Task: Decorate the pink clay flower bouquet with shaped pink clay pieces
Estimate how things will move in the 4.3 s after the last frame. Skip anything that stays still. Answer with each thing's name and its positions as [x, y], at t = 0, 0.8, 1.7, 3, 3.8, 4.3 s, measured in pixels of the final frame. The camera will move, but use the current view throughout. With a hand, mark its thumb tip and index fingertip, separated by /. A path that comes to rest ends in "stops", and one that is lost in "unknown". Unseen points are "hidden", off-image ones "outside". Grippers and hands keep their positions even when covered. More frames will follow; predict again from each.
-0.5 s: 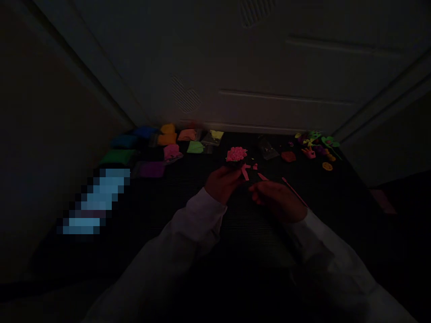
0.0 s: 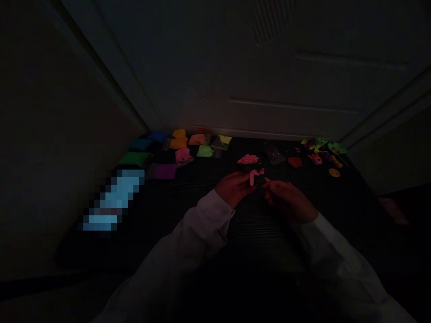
pink clay flower bouquet: [249, 165] [252, 167] [252, 167] [252, 168] [251, 182] [249, 182]
left hand: [250, 175]/[252, 171] [252, 177]/[255, 172] [252, 177]/[255, 172] [252, 177]/[255, 172] [250, 193]/[253, 188] [249, 193]/[251, 189]
right hand: [270, 186]/[264, 187] [268, 187]/[264, 187] [268, 188]/[264, 187] [268, 185]/[267, 183] [270, 203]/[268, 197] [268, 206]/[264, 200]

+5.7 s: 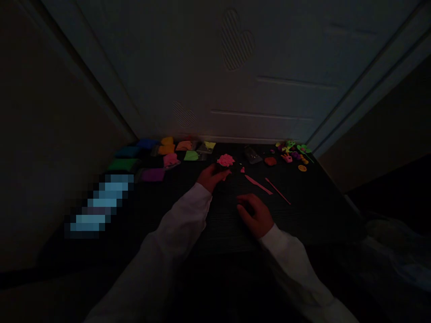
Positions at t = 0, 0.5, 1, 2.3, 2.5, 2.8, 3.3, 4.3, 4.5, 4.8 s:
black-handled scissors: hidden hidden hidden hidden hidden hidden hidden [320, 211] [323, 219] [320, 215]
left hand: [230, 171]/[228, 167] [227, 174]/[224, 167] [225, 177]/[220, 169] [225, 178]/[219, 176] [223, 177]/[219, 173] [224, 179]/[220, 175] [224, 179]/[220, 174] [222, 170]/[222, 167] stops
right hand: [240, 207]/[236, 198] [239, 208]/[234, 203] [238, 209]/[233, 205] [241, 205]/[236, 202] [241, 205]/[237, 202] [241, 205]/[236, 202] [248, 200]/[246, 195] [332, 228]/[327, 215] [336, 235]/[330, 223] [326, 236]/[321, 219]

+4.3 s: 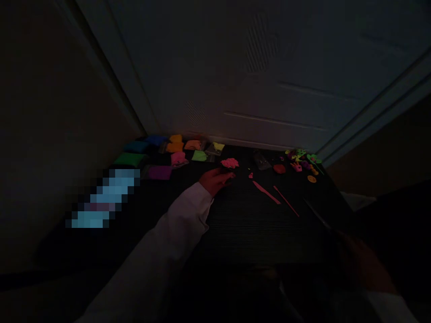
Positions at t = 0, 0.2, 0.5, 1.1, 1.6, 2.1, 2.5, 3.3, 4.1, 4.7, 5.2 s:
pink clay flower bouquet: [230, 166] [229, 167] [229, 166] [241, 197] [233, 203] [212, 183] [227, 186] [233, 188] [235, 190] [235, 189] [226, 190]
black-handled scissors: [327, 226] [331, 235] [332, 232] [272, 203] [268, 211] [272, 291] [276, 274] [278, 277] [276, 279] [276, 280] [279, 281]
left hand: [231, 175]/[231, 171] [231, 175]/[230, 172] [234, 175]/[232, 173] [248, 214]/[245, 201] [233, 220]/[236, 212] [223, 202]/[222, 192] [232, 210]/[236, 198] [236, 211]/[236, 197] [238, 212]/[240, 201] [238, 212]/[240, 198] [231, 214]/[232, 200]
right hand: [340, 245]/[335, 231] [344, 254]/[338, 240] [337, 256]/[331, 236] [250, 219]/[259, 204] [258, 225]/[256, 214] outside/[267, 321] outside/[272, 296] outside/[271, 297] outside/[272, 303] outside/[272, 303] outside/[275, 304]

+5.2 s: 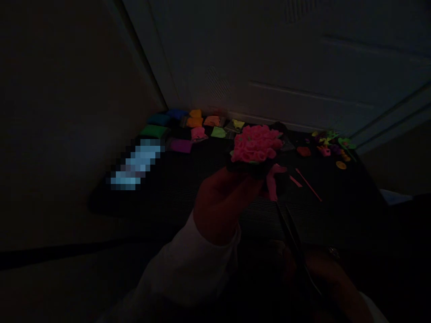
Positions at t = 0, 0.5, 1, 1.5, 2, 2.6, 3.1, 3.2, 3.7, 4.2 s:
pink clay flower bouquet: [258, 151] [247, 152] [249, 154] [248, 153] [248, 153] [240, 146] [248, 150] [245, 151] [242, 157] [240, 156]
black-handled scissors: [299, 253] [290, 248] [289, 248] [289, 247] [290, 248] [292, 250] [300, 203] [295, 204] [292, 200] [302, 187]
left hand: [262, 176]/[264, 162] [262, 176]/[260, 163] [262, 179]/[253, 158] [263, 176]/[259, 167] [261, 176]/[262, 167] [253, 163]/[251, 154] [247, 164]/[250, 158] [244, 164]/[246, 158] [242, 168]/[241, 165] [240, 167]/[239, 165]
right hand: outside/[293, 271] [295, 308]/[281, 271] [292, 311]/[277, 274] [298, 312]/[278, 274] [290, 307]/[275, 276] [287, 291]/[280, 258] [304, 222]/[300, 206] [304, 221]/[299, 206] [297, 215]/[296, 205] [300, 191]/[296, 192]

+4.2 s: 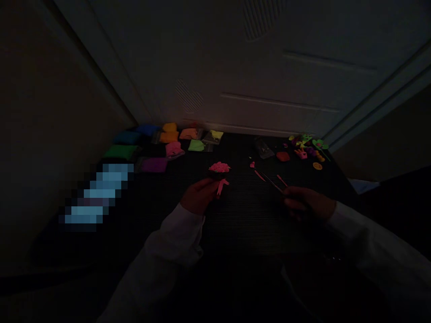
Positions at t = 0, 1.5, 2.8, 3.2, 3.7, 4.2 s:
pink clay flower bouquet: [220, 172] [221, 172] [219, 171] [218, 173] [239, 187] [239, 190]
black-handled scissors: [286, 195] [280, 184] [277, 209] [276, 212] [318, 264] [281, 213]
left hand: [221, 184]/[220, 181] [222, 183]/[221, 181] [219, 181]/[218, 177] [219, 186]/[219, 178] [232, 204]/[234, 196] [234, 207]/[238, 200]
right hand: [283, 200]/[281, 200] [284, 175]/[271, 189] [283, 224]/[282, 207] [292, 232]/[284, 212] [339, 300]/[316, 264] [296, 233]/[288, 209]

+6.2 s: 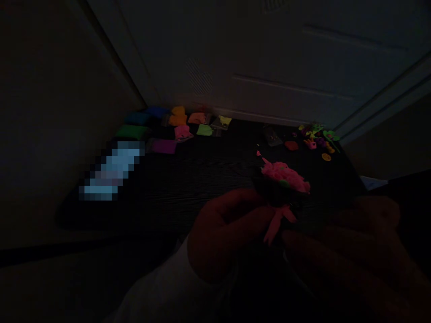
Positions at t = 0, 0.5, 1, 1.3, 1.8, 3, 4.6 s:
pink clay flower bouquet: [282, 187] [286, 190] [290, 193] [291, 195] [292, 198] [287, 197] hidden
left hand: [276, 210]/[277, 200] [277, 210]/[277, 204] [282, 218]/[280, 205] [280, 219]/[278, 205] [282, 223]/[280, 210] [278, 216]/[275, 206] unknown

